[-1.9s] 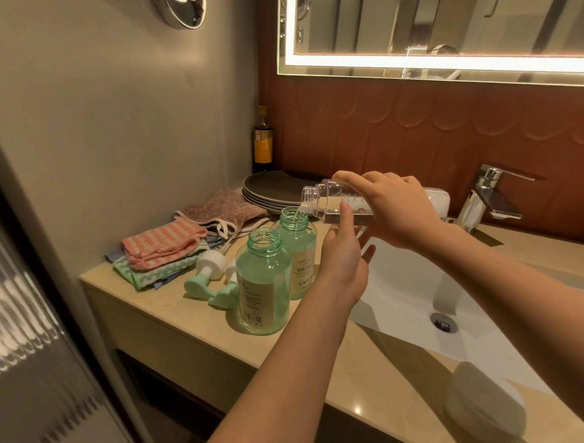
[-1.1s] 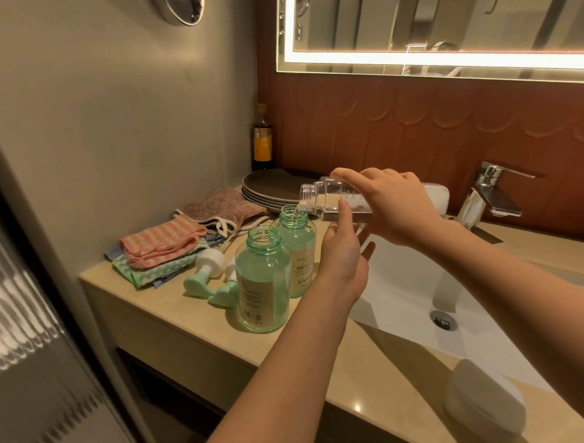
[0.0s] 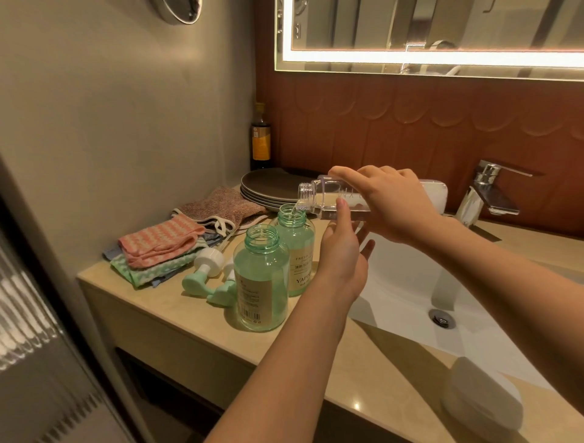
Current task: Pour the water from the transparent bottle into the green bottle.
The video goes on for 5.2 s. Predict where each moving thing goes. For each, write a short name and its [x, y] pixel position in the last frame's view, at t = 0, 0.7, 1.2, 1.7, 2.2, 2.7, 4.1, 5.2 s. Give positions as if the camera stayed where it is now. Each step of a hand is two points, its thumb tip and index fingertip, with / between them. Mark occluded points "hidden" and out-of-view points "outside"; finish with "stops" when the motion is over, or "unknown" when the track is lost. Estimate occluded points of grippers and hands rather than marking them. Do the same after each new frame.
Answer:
transparent plastic bottle: [373, 197] [373, 196] [373, 196] [373, 196] [374, 196] [374, 196] [373, 229] [377, 248]
left hand: [343, 197]/[352, 204] [343, 196]/[353, 206] [343, 197]/[351, 205] [344, 196]/[354, 205] [344, 198]/[356, 207] [344, 198]/[356, 207] [363, 229]/[353, 226] [327, 256]/[348, 267]
right hand: [347, 206]/[330, 156] [350, 205]/[331, 155] [350, 205]/[330, 156] [350, 204]/[330, 155] [350, 205]/[330, 156] [350, 205]/[330, 156] [345, 240]/[361, 181] [348, 270]/[357, 193]

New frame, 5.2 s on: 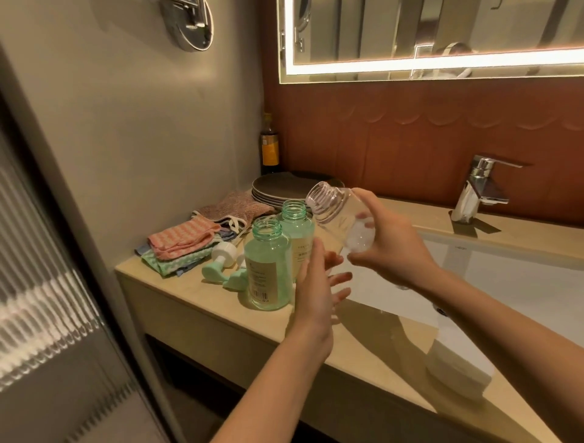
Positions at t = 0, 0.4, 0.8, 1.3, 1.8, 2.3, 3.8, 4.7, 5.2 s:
transparent plastic bottle: [367, 234] [348, 228] [347, 224] [345, 216] [344, 208] [344, 205] [343, 202] stops
left hand: [321, 240]/[342, 251] [347, 227]/[319, 223] [338, 222]/[326, 223] [334, 218]/[324, 222] [332, 217]/[330, 221] [330, 215]/[331, 218] stops
right hand: [343, 254]/[347, 187] [320, 237]/[315, 184] [322, 236]/[314, 185] [323, 227]/[308, 180] [324, 219]/[303, 175] [328, 214]/[303, 173] [327, 209]/[299, 169] stops

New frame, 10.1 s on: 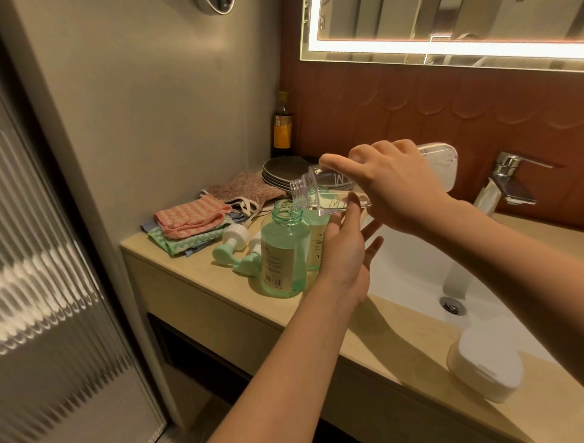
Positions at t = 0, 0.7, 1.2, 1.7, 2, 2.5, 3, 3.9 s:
transparent plastic bottle: [371, 179] [370, 177] [370, 176] [369, 174] [369, 172] [368, 168] [366, 159] [351, 134]
left hand: [355, 198]/[354, 197] [353, 196]/[357, 195] [354, 196]/[360, 195] [352, 194]/[364, 191] [351, 194]/[366, 190] [350, 193]/[362, 185] [343, 184]/[359, 176] [329, 164]/[357, 157]
right hand: [355, 185]/[321, 146] [351, 182]/[318, 144] [352, 182]/[317, 143] [351, 177]/[314, 142] [351, 174]/[313, 141] [346, 175]/[309, 139] [340, 169]/[301, 137] [324, 159]/[280, 140]

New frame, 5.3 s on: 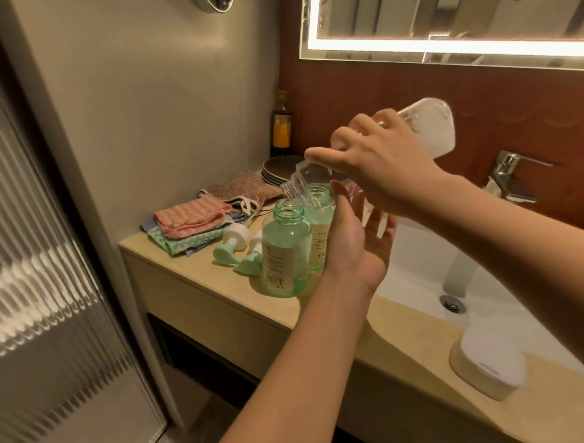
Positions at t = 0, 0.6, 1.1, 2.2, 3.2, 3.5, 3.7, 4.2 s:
transparent plastic bottle: [367, 158] [384, 221] [410, 254] [411, 263] [400, 265] stops
white square bottle lid: [487, 362] [487, 362] [487, 362] [502, 361] [495, 189] [495, 190] [499, 191] [513, 191]
left hand: [339, 177]/[370, 172] [391, 237]/[368, 217] [409, 274]/[390, 240] [462, 298]/[384, 210] [432, 294]/[390, 229] [430, 293]/[390, 234] [428, 291]/[388, 233] [431, 293]/[389, 228]
right hand: [340, 169]/[305, 138] [352, 231]/[370, 170] [383, 257]/[425, 202] [460, 369]/[447, 304] [430, 199]/[425, 165] [404, 203]/[433, 169] [419, 190]/[424, 168] [421, 196]/[437, 165]

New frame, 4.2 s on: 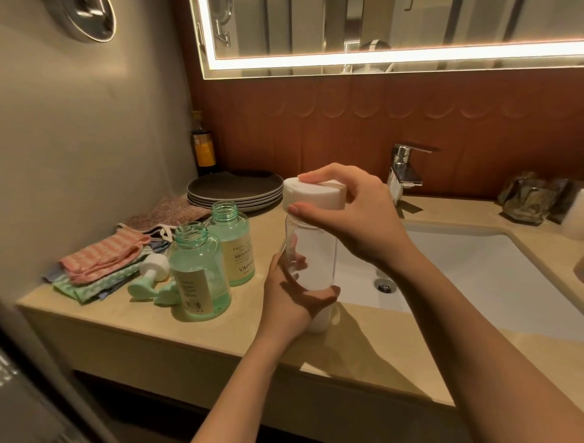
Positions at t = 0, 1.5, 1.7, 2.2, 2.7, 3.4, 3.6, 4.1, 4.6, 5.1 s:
transparent plastic bottle: [310, 265] [311, 266] [312, 265] [312, 265] [310, 265] [312, 266] [312, 266] [311, 263] [280, 206] [250, 201]
white square bottle lid: [313, 196] [310, 202] [312, 201] [314, 200] [312, 203] [314, 205] [313, 204] [310, 200] [279, 154] [242, 157]
left hand: [338, 285]/[297, 232] [337, 290]/[301, 232] [339, 290]/[302, 234] [338, 288]/[301, 232] [338, 288]/[299, 232] [338, 290]/[303, 235] [337, 290]/[303, 236] [340, 295]/[287, 228] [246, 172]/[248, 150] [189, 188]/[185, 211]
right hand: [290, 203]/[303, 172] [303, 205]/[308, 181] [282, 223]/[315, 180] [309, 208]/[310, 172] [297, 196]/[309, 165] [300, 217]/[306, 176] [292, 214]/[314, 173] [287, 264]/[313, 219] [259, 198]/[286, 178] [237, 215]/[257, 183]

